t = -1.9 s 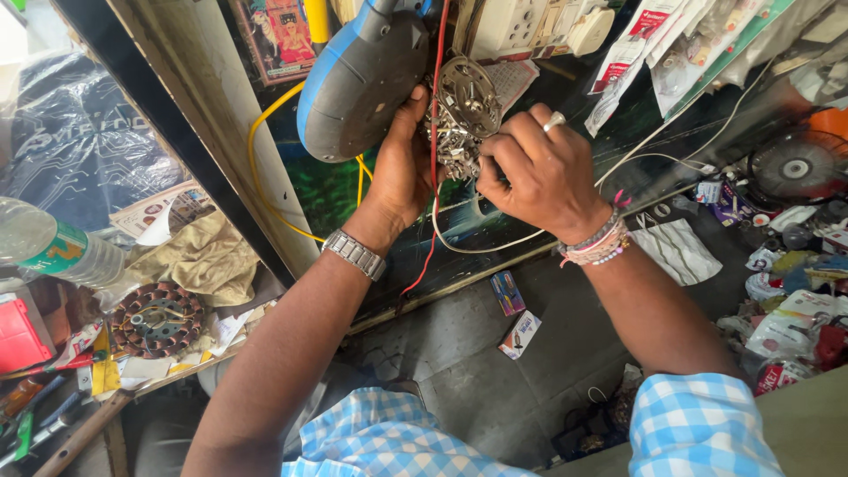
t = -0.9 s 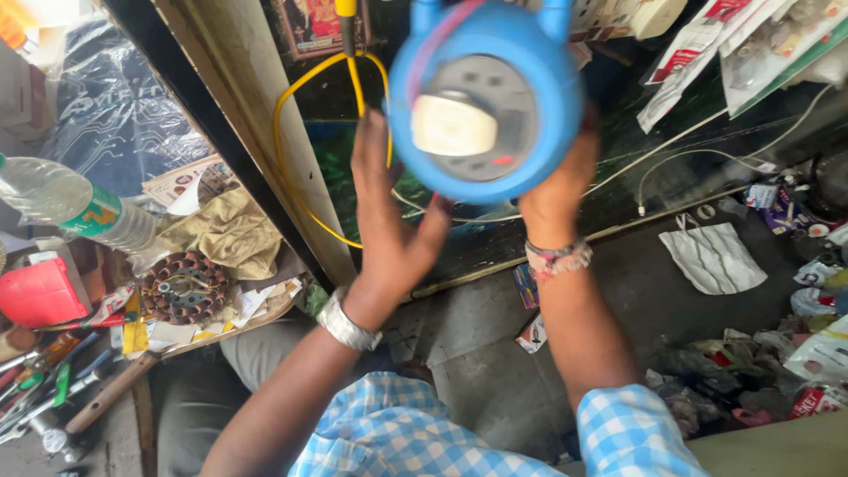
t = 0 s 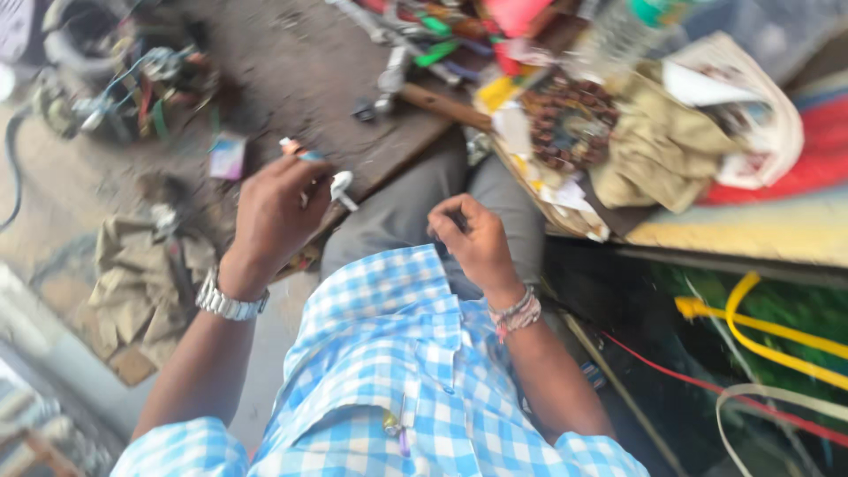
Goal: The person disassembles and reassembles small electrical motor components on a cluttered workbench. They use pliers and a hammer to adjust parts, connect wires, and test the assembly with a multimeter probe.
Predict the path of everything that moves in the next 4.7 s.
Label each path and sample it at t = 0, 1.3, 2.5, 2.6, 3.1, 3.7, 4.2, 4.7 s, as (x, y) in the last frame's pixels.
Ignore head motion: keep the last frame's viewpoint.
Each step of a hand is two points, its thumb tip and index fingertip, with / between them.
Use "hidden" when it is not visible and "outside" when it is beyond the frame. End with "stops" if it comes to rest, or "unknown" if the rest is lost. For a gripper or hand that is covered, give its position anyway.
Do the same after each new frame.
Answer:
motor rotor with white fan: (315, 168) (319, 101) (346, 96) (350, 97) (375, 121) (367, 121) stops
motor stator housing with coloured wires: (175, 82) (175, 82) (175, 82) (175, 82) (175, 82) (175, 82) (185, 70) (190, 70)
left hand: (329, 184)/(330, 174) (370, 143)/(336, 85) (376, 144)/(346, 49) (379, 149)/(352, 50) (353, 156)/(266, 57) (255, 115)/(150, 67) (266, 112)/(160, 49) (265, 99)/(186, 53)
right hand: (434, 218)/(434, 217) (375, 100)/(367, 83) (411, 154)/(384, 115) (418, 156)/(384, 116) (419, 155)/(385, 121) (412, 149)/(377, 118) (409, 148)/(374, 117) (406, 148)/(370, 118)

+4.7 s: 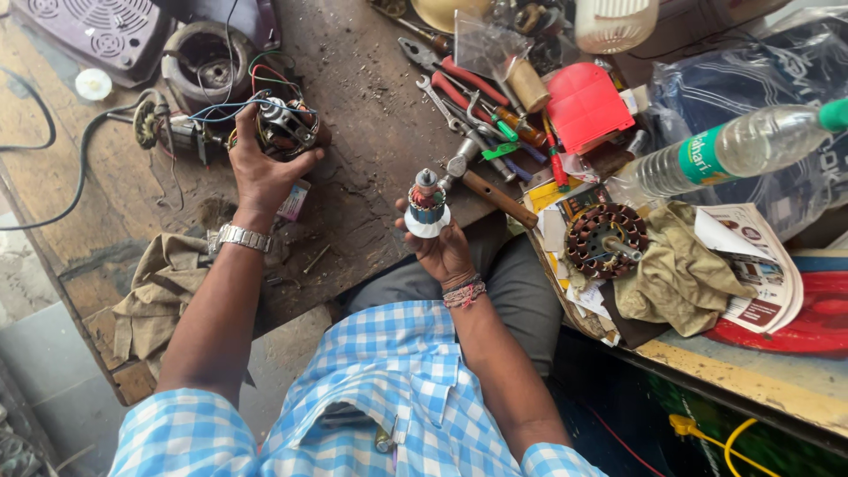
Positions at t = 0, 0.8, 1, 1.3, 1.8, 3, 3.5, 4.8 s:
motor rotor with white fan: (427, 204) (442, 99) (449, 94) (450, 95) (456, 104) (466, 117) (471, 121) (489, 142)
motor stator housing with coloured wires: (286, 127) outside outside outside (540, 13) (552, 31) (546, 35) (547, 50)
left hand: (325, 149)/(269, 96) (454, 95)/outside (467, 94)/outside (466, 93)/outside (480, 102)/outside (485, 116)/outside (481, 120)/outside (496, 147)/outside
right hand: (445, 223)/(415, 186) (466, 135)/(432, 89) (475, 126)/(440, 91) (474, 124)/(439, 92) (480, 126)/(460, 91) (491, 134)/(472, 99) (496, 130)/(474, 99) (503, 149)/(483, 109)

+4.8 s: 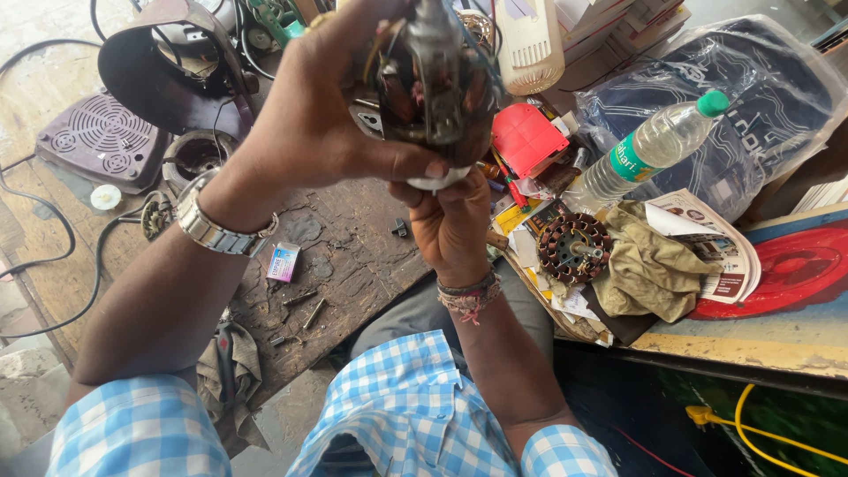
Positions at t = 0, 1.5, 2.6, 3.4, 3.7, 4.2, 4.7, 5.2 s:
motor rotor with white fan: (437, 172) (378, 271) hidden hidden hidden hidden hidden hidden
motor stator housing with coloured wires: (435, 90) (363, 231) (383, 229) stops
small black carbon brush holder: (400, 229) (400, 229) (400, 229) hidden hidden (417, 225) (390, 221) (390, 219)
left hand: (434, 171)/outside (386, 264)/(348, 207) (407, 253)/(364, 199) stops
right hand: (457, 178)/(434, 150) (364, 288)/(388, 243) (381, 280)/(409, 229) (416, 240)/(407, 218) (422, 256)/(410, 237) (423, 239)/(430, 222) (405, 232)/(401, 214) (398, 229)/(396, 214)

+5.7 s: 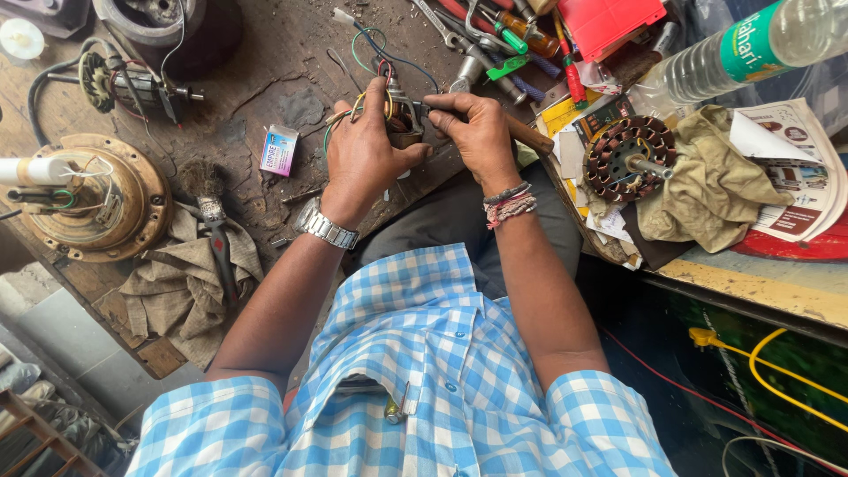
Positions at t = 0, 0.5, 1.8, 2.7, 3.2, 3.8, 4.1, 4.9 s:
motor rotor with white fan: hidden hidden hidden (390, 167) (383, 167) (345, 136) (315, 111) (307, 125)
motor stator housing with coloured wires: (398, 115) (399, 114) (393, 110) (387, 114) (375, 114) (286, 61) (278, 54) (269, 64)
left hand: (427, 157)/(379, 78) (426, 155)/(378, 76) (422, 156)/(378, 76) (412, 152)/(371, 76) (403, 152)/(356, 79) (333, 78)/(285, 36) (320, 93)/(260, 14) (312, 108)/(247, 22)
right hand: (430, 116)/(425, 99) (432, 116)/(429, 98) (449, 129)/(450, 117) (398, 172)/(404, 161) (388, 176)/(401, 161) (370, 179)/(371, 164) (407, 144)/(409, 134) (411, 157)/(415, 142)

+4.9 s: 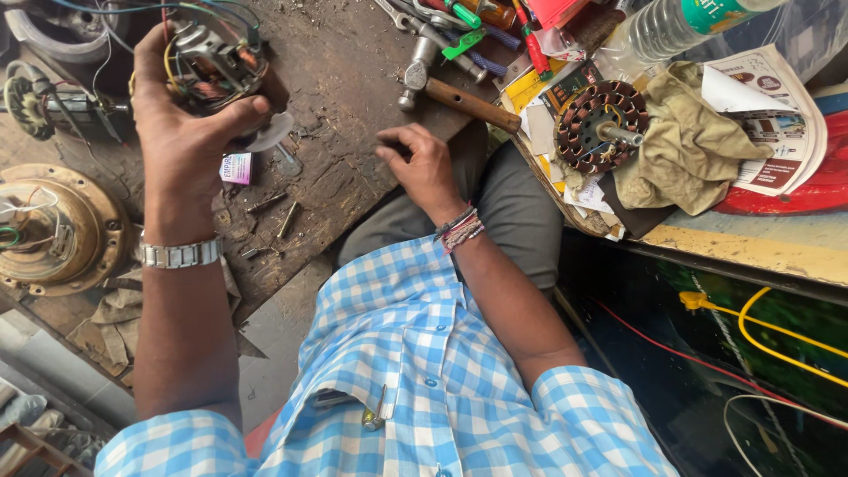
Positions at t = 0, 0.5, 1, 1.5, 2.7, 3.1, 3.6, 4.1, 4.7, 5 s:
motor rotor with white fan: (265, 129) (243, 127) (200, 106) (245, 118) hidden hidden hidden hidden hidden hidden
motor stator housing with coloured wires: (215, 69) (177, 73) (157, 97) (196, 83) (332, 96) (338, 89) stops
ball-peen hammer with wooden handle: (457, 98) (453, 93) (490, 74) (455, 104) (460, 114) stops
small black carbon brush holder: hidden hidden hidden hidden (394, 101) (386, 90) (390, 87) (383, 93) (377, 89) (371, 88)
left hand: (267, 110)/(185, 26) (227, 108)/(143, 32) (169, 74)/(145, 65) (234, 82)/(198, 59) (357, 130)/(311, 53) (365, 129)/(321, 49) (369, 130)/(322, 43) stops
right hand: (383, 148)/(385, 132) (450, 110)/(453, 75) (496, 92)/(502, 60) (464, 115)/(458, 92) (400, 103)/(397, 96) (390, 94)/(390, 89) (392, 90)/(394, 88) (385, 103)/(394, 76) (383, 97)/(383, 86) (382, 99)/(382, 86)

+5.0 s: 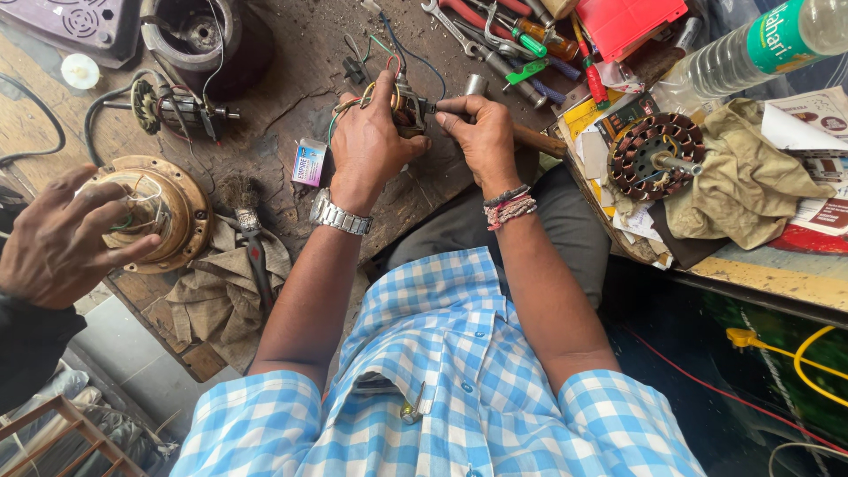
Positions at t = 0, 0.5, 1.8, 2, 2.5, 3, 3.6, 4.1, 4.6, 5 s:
motor rotor with white fan: hidden hidden hidden hidden hidden hidden hidden (386, 167) (379, 167) (368, 166)
motor stator housing with coloured wires: (403, 109) (404, 110) (399, 112) (399, 113) (400, 113) (400, 112) (396, 110) (383, 116) (369, 116) (345, 116)
small black carbon brush holder: (428, 107) (427, 108) (420, 110) (420, 110) (421, 110) (421, 110) (418, 110) (408, 112) (404, 131) (400, 145)
left hand: (424, 148)/(389, 62) (423, 150)/(388, 65) (418, 152)/(383, 76) (420, 152)/(383, 75) (418, 153)/(381, 74) (418, 153)/(382, 74) (416, 152)/(377, 73) (407, 154)/(369, 81) (398, 155)/(356, 84) (370, 147)/(332, 86)
right hand: (438, 117)/(439, 106) (437, 120)/(439, 106) (431, 119)/(430, 107) (430, 119)/(430, 107) (430, 119)/(431, 106) (430, 120)/(430, 106) (427, 120)/(429, 104) (419, 119)/(415, 103) (447, 127)/(444, 113) (427, 142)/(426, 131)

